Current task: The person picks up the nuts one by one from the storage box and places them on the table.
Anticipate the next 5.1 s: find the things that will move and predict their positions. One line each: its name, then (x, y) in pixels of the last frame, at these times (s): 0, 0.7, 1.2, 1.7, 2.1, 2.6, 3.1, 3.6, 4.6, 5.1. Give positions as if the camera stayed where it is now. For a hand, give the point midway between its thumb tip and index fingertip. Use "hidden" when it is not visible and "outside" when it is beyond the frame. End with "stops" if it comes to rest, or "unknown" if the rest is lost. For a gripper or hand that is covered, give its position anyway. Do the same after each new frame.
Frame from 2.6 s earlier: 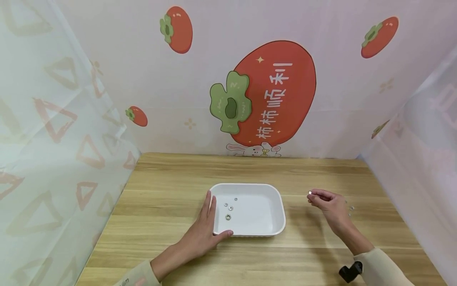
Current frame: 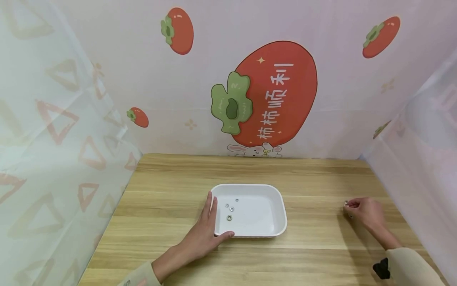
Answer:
right hand: (345, 210) (345, 211) (344, 209) (343, 208) (323, 201) (304, 196) (287, 195) (268, 198) (235, 208) (230, 218)

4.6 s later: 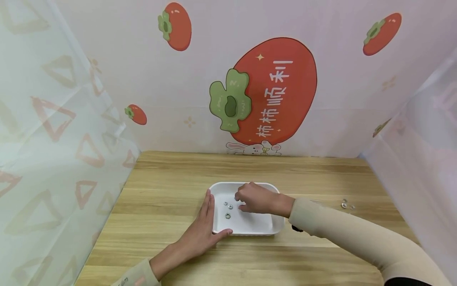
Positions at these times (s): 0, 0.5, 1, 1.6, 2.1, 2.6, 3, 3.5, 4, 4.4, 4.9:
large dark metal hex nut: (228, 216) (228, 216) (228, 215) (228, 215) (228, 214) (230, 212) (232, 207) (236, 199) (243, 194) (250, 191) (261, 186)
right hand: (234, 206) (228, 216) (226, 217) (227, 218) (227, 218) (229, 215) (230, 210) (232, 203) (240, 199) (246, 196) (258, 191)

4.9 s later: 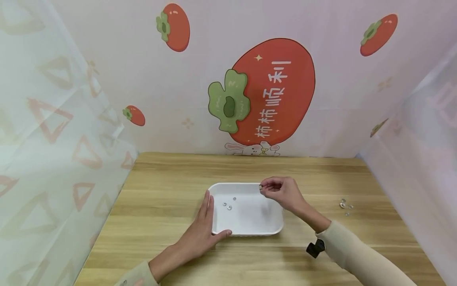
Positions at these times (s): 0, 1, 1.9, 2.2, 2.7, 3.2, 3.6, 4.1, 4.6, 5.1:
large dark metal hex nut: (261, 187) (292, 178) (318, 179) (324, 180) (334, 183) (343, 185) (348, 188) (352, 192) (354, 198) (354, 199)
right hand: (258, 191) (289, 182) (316, 182) (323, 183) (333, 185) (341, 187) (346, 190) (352, 194) (355, 201) (355, 202)

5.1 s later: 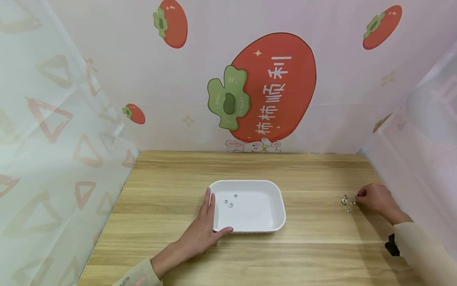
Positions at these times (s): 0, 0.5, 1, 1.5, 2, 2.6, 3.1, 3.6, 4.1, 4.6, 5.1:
right hand: (357, 199) (358, 199) (359, 199) (347, 188) (316, 178) (289, 177) (266, 180) (250, 187) (239, 193) (235, 195) (230, 198)

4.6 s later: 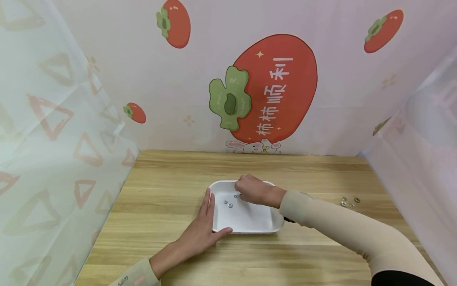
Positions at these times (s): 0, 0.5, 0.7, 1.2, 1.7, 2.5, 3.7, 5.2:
small silver hex nut: (236, 196) hidden hidden hidden hidden (237, 196) (241, 182) (278, 180)
right hand: (235, 196) (230, 198) (229, 198) (229, 200) (230, 199) (233, 200) (237, 186) (275, 184)

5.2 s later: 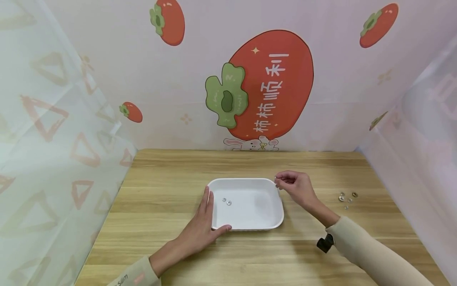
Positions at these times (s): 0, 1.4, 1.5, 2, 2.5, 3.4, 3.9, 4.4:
small silver hex nut: (276, 177) (323, 181) (326, 181) (336, 185) (341, 195) hidden hidden hidden
right hand: (273, 181) (321, 184) (323, 184) (334, 187) (338, 200) (341, 208) stops

